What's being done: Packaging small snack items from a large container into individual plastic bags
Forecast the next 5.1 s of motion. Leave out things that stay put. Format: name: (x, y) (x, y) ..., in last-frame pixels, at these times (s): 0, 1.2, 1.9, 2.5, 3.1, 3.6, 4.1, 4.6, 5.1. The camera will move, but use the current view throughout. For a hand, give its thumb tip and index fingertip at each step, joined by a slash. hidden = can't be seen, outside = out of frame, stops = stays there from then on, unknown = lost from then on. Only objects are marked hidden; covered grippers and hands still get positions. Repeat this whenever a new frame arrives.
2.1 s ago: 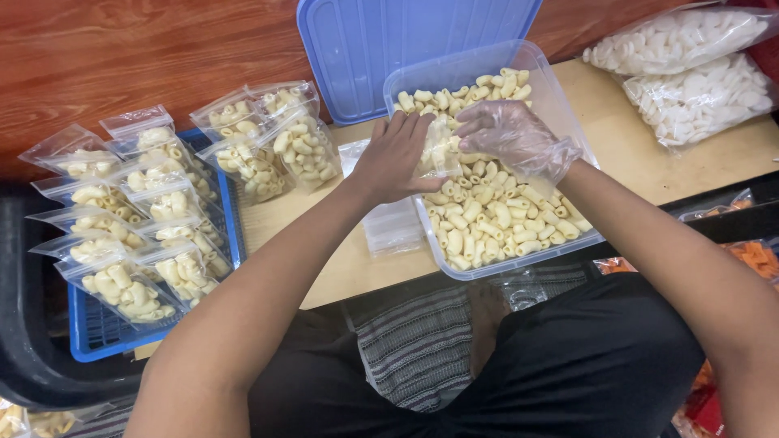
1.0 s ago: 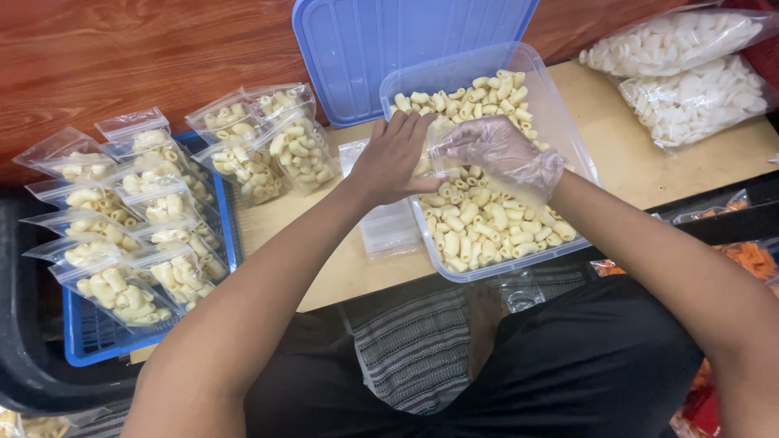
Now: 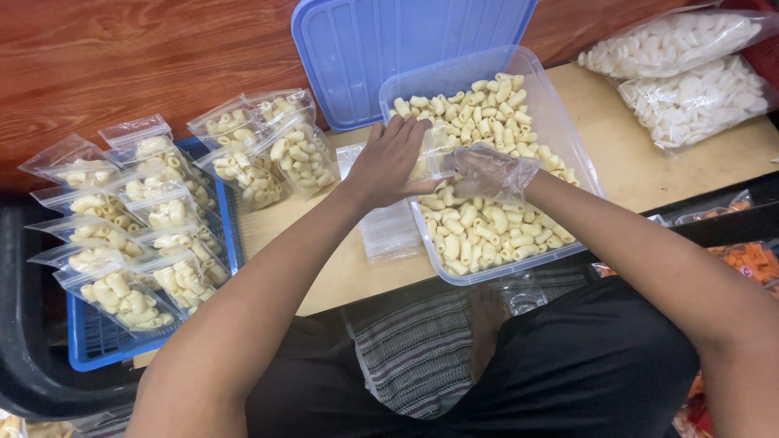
left hand: (441, 182)/(430, 126) (442, 183)/(429, 119) (442, 179)/(426, 117) (447, 185)/(437, 119) (452, 190)/(446, 120) (446, 176)/(433, 108) (454, 191)/(452, 121) (444, 179)/(436, 114) (440, 182)/(436, 117)
right hand: (455, 191)/(451, 178) (447, 146)/(442, 130) (453, 147)/(449, 131) (451, 161)/(442, 144) (452, 160)/(448, 82) (461, 137)/(456, 116) (464, 155)/(460, 151) (456, 135)/(449, 130) (476, 182)/(470, 167)

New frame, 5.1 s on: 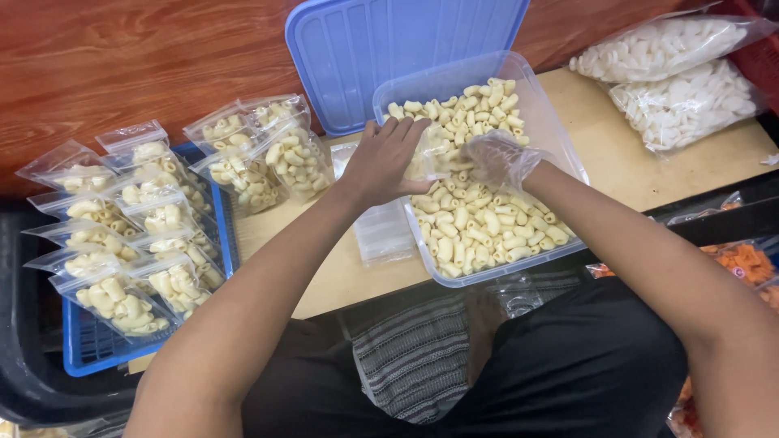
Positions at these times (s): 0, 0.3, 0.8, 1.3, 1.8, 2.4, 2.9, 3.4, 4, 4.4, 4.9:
right hand: (471, 186)/(464, 171) (466, 176)/(461, 166) (463, 137)/(464, 126) (443, 155)/(439, 142) (462, 140)/(462, 127) (472, 172)/(463, 160) (478, 152)/(470, 144) (442, 144)/(443, 126) (433, 160)/(434, 148) (435, 148)/(438, 133) (452, 123)/(452, 121)

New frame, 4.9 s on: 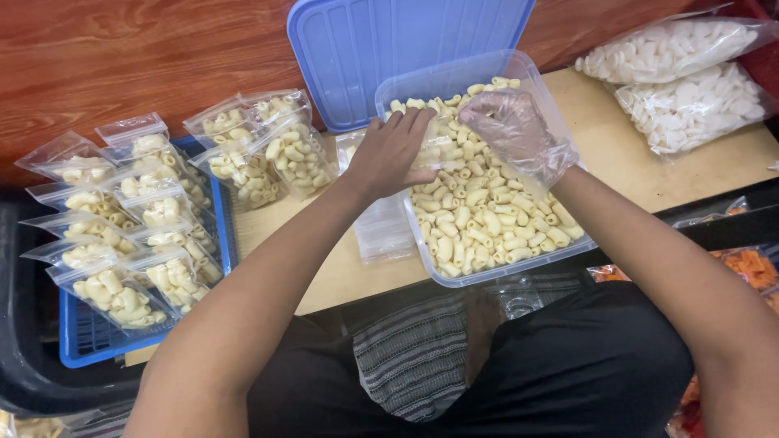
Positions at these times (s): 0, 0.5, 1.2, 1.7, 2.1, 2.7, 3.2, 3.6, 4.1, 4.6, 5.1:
small clear zip bag of macaroni snacks: (431, 145) (431, 144) (432, 145) (432, 141) (432, 142) (428, 146) (426, 140) (413, 138) stops
left hand: (440, 175)/(432, 115) (433, 171)/(433, 119) (435, 177)/(430, 113) (437, 174)/(432, 108) (440, 174)/(433, 107) (436, 176)/(434, 113) (431, 172)/(426, 104) (427, 168)/(415, 104) stops
right hand: (454, 121)/(454, 118) (489, 153)/(484, 139) (496, 146)/(491, 137) (443, 136)/(450, 115) (444, 128)/(446, 116) (426, 160)/(432, 141) (443, 134)/(437, 130) (439, 157)/(420, 142) (465, 157)/(452, 144) (455, 169)/(454, 154) (446, 131)/(445, 107)

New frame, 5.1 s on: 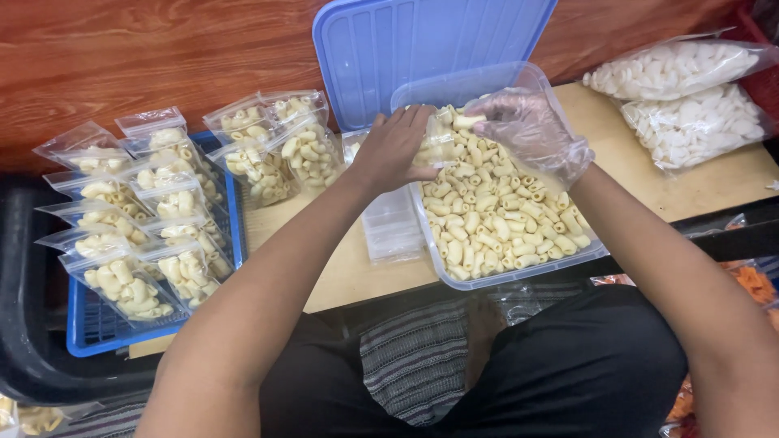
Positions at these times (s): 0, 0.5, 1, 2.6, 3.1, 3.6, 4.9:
small clear zip bag of macaroni snacks: (432, 144) (435, 145) (437, 145) (432, 152) (431, 157) (429, 153) (400, 160)
pale macaroni snack piece: (467, 120) (453, 126) hidden hidden hidden hidden hidden
left hand: (437, 176)/(433, 114) (442, 179)/(437, 114) (442, 175)/(439, 113) (441, 180)/(448, 117) (440, 186)/(451, 126) (443, 180)/(444, 113) (424, 180)/(410, 162)
right hand: (461, 137)/(461, 114) (450, 139)/(457, 117) (446, 136)/(452, 120) (452, 157)/(452, 144) (449, 149)/(449, 149) (442, 138)/(438, 141) (433, 161)/(420, 148)

